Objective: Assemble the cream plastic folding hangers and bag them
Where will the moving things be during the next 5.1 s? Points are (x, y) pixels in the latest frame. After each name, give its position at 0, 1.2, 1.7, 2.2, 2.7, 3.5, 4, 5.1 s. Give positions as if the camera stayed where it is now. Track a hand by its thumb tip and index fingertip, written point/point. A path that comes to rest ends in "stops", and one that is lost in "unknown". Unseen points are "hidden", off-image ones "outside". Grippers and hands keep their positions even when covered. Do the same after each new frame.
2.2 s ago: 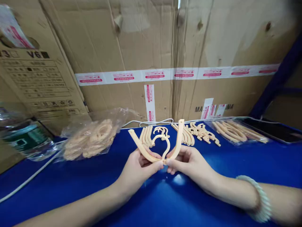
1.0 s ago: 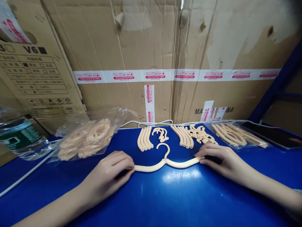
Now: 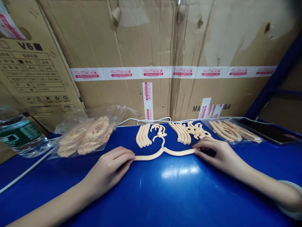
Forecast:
cream plastic hanger arm: (138, 137) (138, 137) (138, 137) (138, 137) (138, 137) (138, 137) (129, 139) (143, 163)
cream plastic hanger hook: hidden hidden hidden hidden hidden (161, 131) (158, 131) (167, 159)
left hand: (130, 160)/(136, 160) (127, 157)/(131, 153) (128, 157)/(131, 159) (129, 156)/(131, 157) (127, 156)/(131, 155) (129, 148)/(143, 143) (129, 148)/(139, 144) (147, 168)/(147, 149)
right hand: (196, 151)/(193, 151) (197, 151)/(193, 149) (197, 150)/(194, 150) (197, 150)/(195, 150) (198, 150)/(195, 149) (177, 139)/(171, 139) (160, 135)/(156, 135) (165, 159)/(161, 157)

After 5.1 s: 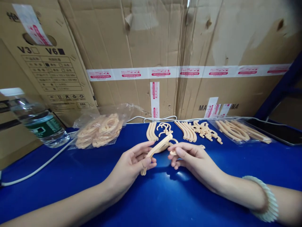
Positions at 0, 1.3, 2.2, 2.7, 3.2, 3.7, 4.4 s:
cream plastic hanger arm: (155, 151) (140, 169) (140, 162) (141, 157) (140, 155) (138, 154) (140, 161)
cream plastic hanger hook: (174, 151) (170, 145) (172, 149) (164, 145) (163, 143) (162, 141) (160, 139)
cream plastic hanger arm: (182, 129) (182, 129) (182, 129) (181, 128) (180, 126) (181, 117) (200, 124)
left hand: (156, 159)/(154, 143) (157, 170)/(155, 177) (161, 172)/(156, 165) (160, 172)/(152, 159) (160, 171)/(151, 159) (160, 166)/(151, 156) (166, 162)/(151, 150)
right hand: (173, 151)/(168, 150) (166, 165)/(168, 167) (163, 168)/(168, 170) (179, 128)/(173, 133) (181, 138)/(181, 138) (192, 112)/(187, 112) (197, 147)/(189, 132)

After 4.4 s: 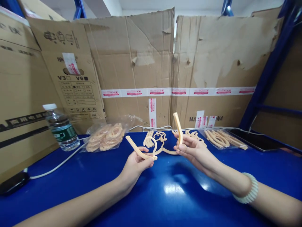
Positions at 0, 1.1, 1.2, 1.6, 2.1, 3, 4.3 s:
cream plastic hanger arm: (139, 151) (148, 160) (148, 158) (147, 157) (147, 155) (146, 155) (143, 157)
cream plastic hanger hook: (153, 141) (156, 158) (157, 157) (158, 153) (163, 163) (167, 148) (163, 141)
cream plastic hanger arm: (180, 131) (173, 156) (173, 155) (172, 153) (171, 151) (173, 153) (176, 163)
left hand: (157, 158)/(147, 151) (163, 179)/(155, 167) (164, 178)/(155, 166) (163, 174)/(154, 164) (163, 168)/(155, 162) (162, 169)/(154, 162) (142, 149)/(137, 150)
right hand: (178, 147)/(175, 137) (166, 176)/(165, 170) (166, 175)/(166, 169) (164, 172)/(164, 165) (162, 168)/(163, 164) (163, 170)/(163, 166) (187, 160)/(186, 160)

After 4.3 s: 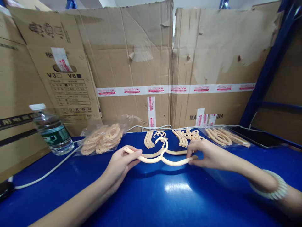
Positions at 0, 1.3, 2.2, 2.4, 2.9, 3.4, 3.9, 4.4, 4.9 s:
cream plastic hanger arm: (143, 159) (148, 163) (149, 162) (149, 160) stops
cream plastic hanger arm: (145, 140) (145, 140) (145, 140) (145, 140) (145, 140) (145, 140) (147, 138) (143, 138) (150, 145)
cream plastic hanger hook: hidden hidden hidden hidden (164, 132) (164, 132) (162, 135) (161, 121) (167, 126)
left hand: (143, 150)/(137, 152) (144, 163)/(148, 161) (143, 161)/(145, 160) (142, 162)/(145, 160) (141, 157)/(144, 155) (144, 144)/(150, 142) (145, 146)/(149, 146) (145, 144)/(149, 146) (151, 143)/(155, 147)
right hand: (191, 161)/(189, 160) (185, 161)/(185, 158) (187, 158)/(185, 156) (187, 157)/(184, 155) (188, 154)/(182, 150) (171, 137)/(166, 138) (161, 142)/(162, 142) (163, 123)/(163, 124) (172, 131)/(171, 130)

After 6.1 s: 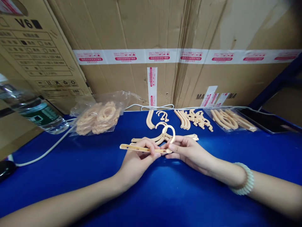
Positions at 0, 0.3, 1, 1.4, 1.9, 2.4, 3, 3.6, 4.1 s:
cream plastic hanger arm: (143, 149) (144, 154) (146, 143) (147, 142) (140, 141) (138, 141) (138, 140) (139, 141) (140, 142)
cream plastic hanger hook: (171, 131) (171, 132) (172, 134) (173, 131) (169, 128) (166, 127) (163, 125) (160, 126) (156, 131)
cream plastic hanger arm: (181, 118) (181, 118) (181, 118) (181, 118) (181, 118) (180, 116) (171, 126) (174, 119) (169, 126)
left hand: (160, 152)/(153, 157) (162, 155)/(156, 161) (164, 151)/(154, 143) (166, 154)/(156, 146) (163, 147)/(149, 147) (162, 148)/(161, 143) (163, 147)/(158, 144) (164, 147)/(158, 145) (165, 153)/(159, 148)
right hand: (167, 146)/(166, 147) (167, 149)/(168, 149) (163, 152)/(169, 152) (165, 145)/(166, 148) (181, 126)/(177, 126) (181, 122)/(179, 124) (178, 125)/(174, 125) (178, 122)/(172, 122) (179, 126)/(172, 129)

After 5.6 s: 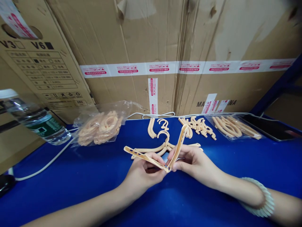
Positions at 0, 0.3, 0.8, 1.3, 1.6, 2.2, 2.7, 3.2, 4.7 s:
cream plastic hanger arm: (146, 158) (148, 159) (148, 157) (138, 143) (144, 139) (152, 150) (153, 147) stops
cream plastic hanger hook: (158, 164) (160, 164) (160, 152) (160, 127) (165, 120) (166, 132) (165, 131) stops
cream plastic hanger arm: (179, 148) (178, 149) (178, 148) (182, 149) (183, 141) (183, 147) (182, 142) stops
left hand: (171, 173)/(164, 168) (171, 173)/(166, 168) (170, 173)/(166, 169) (157, 149)/(153, 147) (142, 137)/(139, 135) (144, 159)/(143, 161) (145, 152)/(146, 158) (145, 150)/(148, 152) (148, 146)/(152, 134)
right hand: (169, 170)/(171, 163) (169, 172)/(170, 163) (168, 169)/(170, 162) (188, 154)/(187, 148) (195, 139)/(196, 139) (199, 155)/(202, 158) (199, 148)/(187, 139) (199, 145)/(188, 140) (186, 138)/(183, 136)

